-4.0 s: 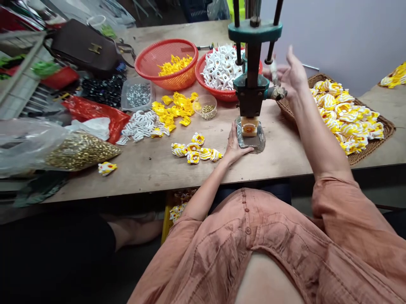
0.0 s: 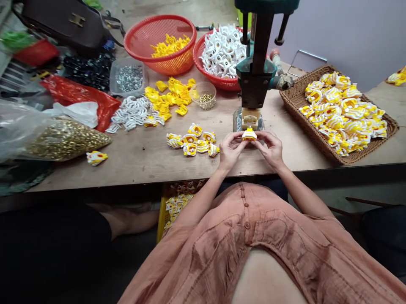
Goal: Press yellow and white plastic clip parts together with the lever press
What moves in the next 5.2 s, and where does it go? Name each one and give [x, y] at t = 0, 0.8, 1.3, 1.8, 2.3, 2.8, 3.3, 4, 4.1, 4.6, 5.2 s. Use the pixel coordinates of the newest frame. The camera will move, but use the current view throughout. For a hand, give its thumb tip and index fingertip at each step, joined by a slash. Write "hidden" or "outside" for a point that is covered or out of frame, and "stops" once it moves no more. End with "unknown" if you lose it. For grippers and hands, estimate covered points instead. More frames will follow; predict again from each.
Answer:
metal press lever with red knob: [277, 66] [277, 66] [277, 66] [279, 89] [281, 118] [281, 122] [281, 63] [278, 65] stops
yellow and white plastic clip: [249, 134] [250, 122] [251, 121] [251, 123] [251, 123] [251, 123] [251, 122] [254, 146] [254, 147] [246, 154] [218, 161]
left hand: [249, 141]/[245, 133] [247, 121]/[245, 118] [247, 125]/[246, 118] [255, 144]/[241, 110] [257, 143]/[242, 111] [257, 142]/[242, 110] [249, 126]/[245, 118] [251, 151]/[251, 143] [249, 154]/[250, 143] [243, 161]/[242, 151] [226, 167]/[219, 154]
right hand: [252, 141]/[253, 134] [255, 123]/[255, 119] [255, 123]/[253, 120] unknown

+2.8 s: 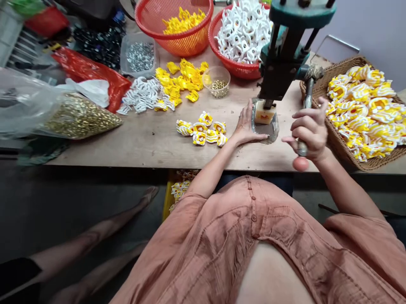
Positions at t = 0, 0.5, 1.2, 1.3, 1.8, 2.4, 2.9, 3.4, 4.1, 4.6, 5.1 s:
metal press lever with red knob: [306, 117] [310, 45] [308, 48] stops
yellow and white plastic clip: [265, 116] [265, 113] [267, 140] [267, 141] [257, 147] [227, 151] hidden hidden [213, 141] stops
yellow and white plastic clip: hidden hidden hidden hidden hidden hidden hidden hidden [277, 126] [264, 113] [264, 110]
left hand: [268, 135]/[256, 99] [262, 117]/[258, 108] [263, 145]/[263, 136] [261, 148]/[262, 136] [252, 154]/[252, 143] [234, 158]/[228, 144] [229, 139]/[228, 128] [240, 140]/[242, 127] [277, 138]/[275, 120] [261, 115]/[258, 108] [261, 112]/[261, 108]
right hand: [278, 145]/[294, 140] outside/[301, 34] [268, 146]/[268, 137] [267, 147]/[268, 138] [263, 153]/[264, 144] [259, 156]/[255, 151] [280, 136]/[273, 129] [333, 104]/[334, 107] [276, 136]/[281, 123] [269, 115]/[268, 112] [271, 113]/[267, 109]

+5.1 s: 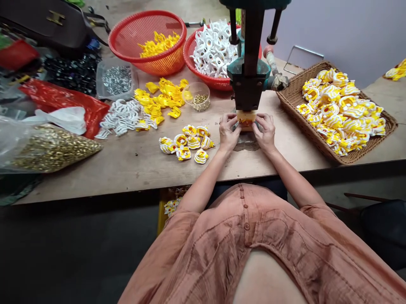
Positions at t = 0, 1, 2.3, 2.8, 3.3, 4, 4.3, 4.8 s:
metal press lever with red knob: [272, 65] [272, 65] [301, 40] [274, 67] [274, 67] hidden hidden hidden
yellow and white plastic clip: [246, 121] [245, 124] [246, 123] [244, 123] [247, 154] [234, 168] [234, 169] [229, 170]
left hand: [244, 124]/[243, 120] [249, 135]/[239, 116] [250, 140]/[236, 112] [243, 123]/[239, 123] [244, 160]/[243, 150] [236, 174]/[234, 161] [240, 179]/[232, 163] [237, 182]/[229, 163]
right hand: [253, 123]/[249, 119] [254, 121]/[253, 116] outside/[302, 19] [293, 82]/[287, 92] [246, 167]/[248, 149] [243, 165]/[241, 158] [238, 166]/[243, 166] [235, 167]/[240, 166]

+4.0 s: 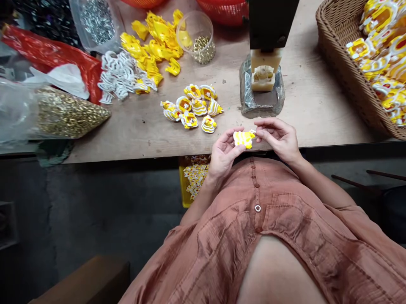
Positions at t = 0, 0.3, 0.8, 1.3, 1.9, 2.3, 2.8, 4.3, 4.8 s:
yellow and white plastic clip: [209, 124] [209, 124] [209, 124] [209, 127] [219, 139] [213, 135] [216, 143] stops
yellow and white plastic clip: [244, 139] [243, 139] [238, 141] [230, 134] [219, 139] [219, 139] [224, 136] hidden hidden
yellow and white plastic clip: [215, 108] [215, 108] [215, 108] [215, 108] [215, 108] [215, 108] hidden [226, 122] [220, 128]
yellow and white plastic clip: [189, 121] [189, 121] [189, 121] [189, 121] [189, 121] [189, 121] hidden [191, 119] [198, 128]
left hand: [246, 146]/[244, 130] [251, 151]/[241, 131] [247, 155]/[238, 132] [218, 130]/[207, 122] [228, 142]/[221, 130] [223, 138]/[214, 129] [220, 111]/[212, 98] [201, 122]/[184, 115] [182, 128]/[196, 122]
right hand: [256, 135]/[253, 126] [249, 136]/[255, 135] [245, 137]/[251, 136] [241, 130]/[243, 136] [223, 133]/[226, 135] [234, 133]/[229, 131] [239, 139]/[229, 133] [226, 117]/[226, 120] [202, 132]/[201, 128]

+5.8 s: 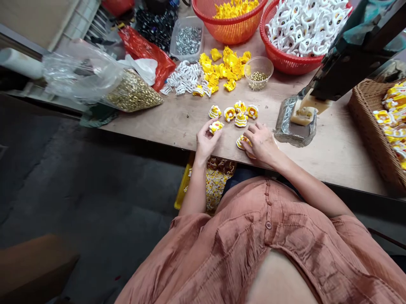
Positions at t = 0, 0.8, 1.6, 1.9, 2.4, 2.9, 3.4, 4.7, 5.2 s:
yellow and white plastic clip: [216, 127] [235, 145] hidden hidden [230, 140] stops
yellow and white plastic clip: [214, 112] [214, 112] [231, 130] [232, 131] [219, 129] hidden hidden [217, 129] [217, 129]
yellow and white plastic clip: [241, 120] [241, 120] [241, 120] [241, 120] [241, 120] [239, 119] [239, 117] [202, 123] [203, 127]
left hand: [222, 130]/[219, 120] [237, 145]/[243, 142] [240, 135]/[232, 121] [240, 136]/[233, 122] [222, 135]/[218, 123] [238, 129]/[237, 115] [245, 123]/[241, 108] [213, 127]/[202, 117] [216, 126]/[212, 116]
right hand: [242, 140]/[243, 141] [240, 139]/[239, 140] [232, 125]/[233, 124] [236, 126]/[239, 130] [236, 122]/[241, 120] [242, 121]/[241, 116] [242, 120]/[241, 116] [250, 106]/[251, 107] [248, 112]/[247, 112]

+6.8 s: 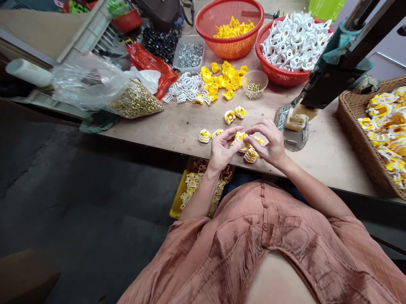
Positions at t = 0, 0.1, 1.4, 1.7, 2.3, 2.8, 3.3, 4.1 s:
yellow and white plastic clip: [240, 139] [245, 132] [257, 132] stops
yellow and white plastic clip: [230, 117] [230, 117] [237, 133] stops
yellow and white plastic clip: [240, 112] [240, 112] [240, 112] [240, 112] [233, 114] [233, 127] [225, 154] [234, 150]
left hand: [245, 143]/[243, 128] [239, 131]/[234, 114] [246, 142]/[240, 121] [240, 140]/[237, 120] [233, 114]/[232, 106] [244, 129]/[235, 118] [228, 150]/[228, 141] [236, 153]/[238, 131]
right hand: [244, 137]/[246, 137] [249, 128]/[251, 129] [243, 130]/[242, 128] [242, 125]/[241, 124] [229, 123]/[231, 106] [236, 126]/[239, 126] [260, 147]/[263, 136] [251, 154]/[254, 131]

